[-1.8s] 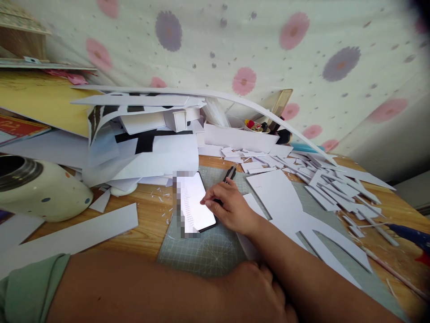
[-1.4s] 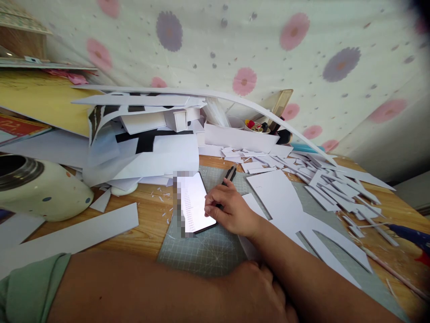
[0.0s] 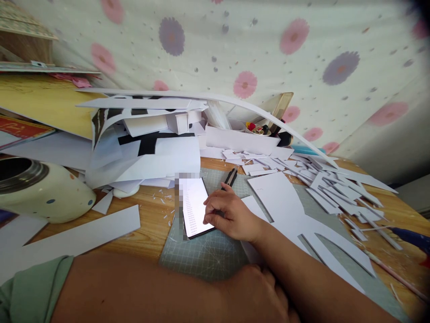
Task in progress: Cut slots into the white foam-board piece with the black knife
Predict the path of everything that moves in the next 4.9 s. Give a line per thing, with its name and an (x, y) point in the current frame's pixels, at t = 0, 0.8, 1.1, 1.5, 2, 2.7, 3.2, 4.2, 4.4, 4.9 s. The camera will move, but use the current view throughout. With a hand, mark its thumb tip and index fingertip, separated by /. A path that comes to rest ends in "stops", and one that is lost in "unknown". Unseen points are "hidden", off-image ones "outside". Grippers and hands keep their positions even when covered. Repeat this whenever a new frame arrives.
right hand: (207, 217)/(209, 223) (214, 207)/(210, 214) (210, 210)/(209, 216) (212, 204)/(207, 209) (210, 208)/(210, 214) (210, 204)/(209, 208) (210, 203)/(209, 209) (209, 206)/(211, 213) (210, 202)/(208, 207) (209, 202)/(208, 207)

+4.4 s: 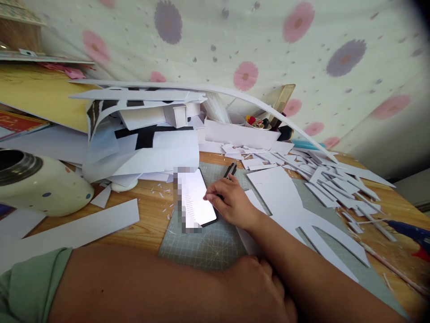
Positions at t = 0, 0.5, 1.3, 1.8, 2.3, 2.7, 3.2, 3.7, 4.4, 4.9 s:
right hand: (208, 196)/(206, 201) (207, 196)/(206, 201) (206, 202)/(208, 207) (207, 202)/(208, 208) (207, 202)/(203, 201) (206, 206)/(209, 213) (206, 205)/(206, 209) (207, 205)/(203, 206) (208, 204)/(205, 209) (207, 202)/(201, 202)

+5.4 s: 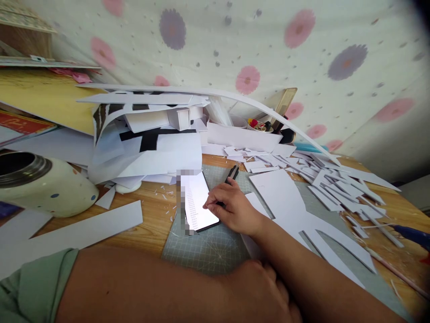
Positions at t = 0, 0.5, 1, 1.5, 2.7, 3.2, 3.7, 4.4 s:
left hand: (279, 322)/(277, 309) (281, 318)/(275, 307) (280, 319)/(278, 307) (280, 315)/(278, 306) (282, 320)/(276, 308) outside/(278, 309) (280, 319)/(278, 308) (277, 314)/(277, 304)
right hand: (210, 206)/(208, 212) (212, 204)/(204, 204) (212, 206)/(206, 207) (211, 207)/(209, 209) (212, 207)/(204, 204) (212, 208)/(211, 214) (210, 208)/(212, 213) (211, 207)/(204, 203)

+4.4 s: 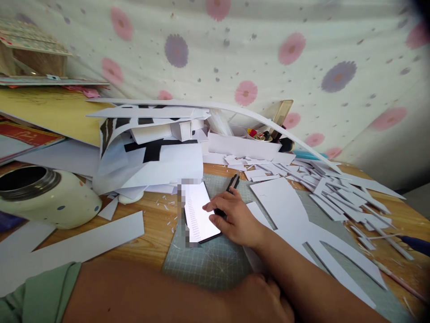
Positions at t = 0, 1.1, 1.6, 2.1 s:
left hand: outside outside outside/(286, 322) outside/(290, 307)
right hand: (212, 218)/(205, 213) (213, 218)/(207, 217) (223, 199)/(220, 202) (248, 192)/(227, 184)

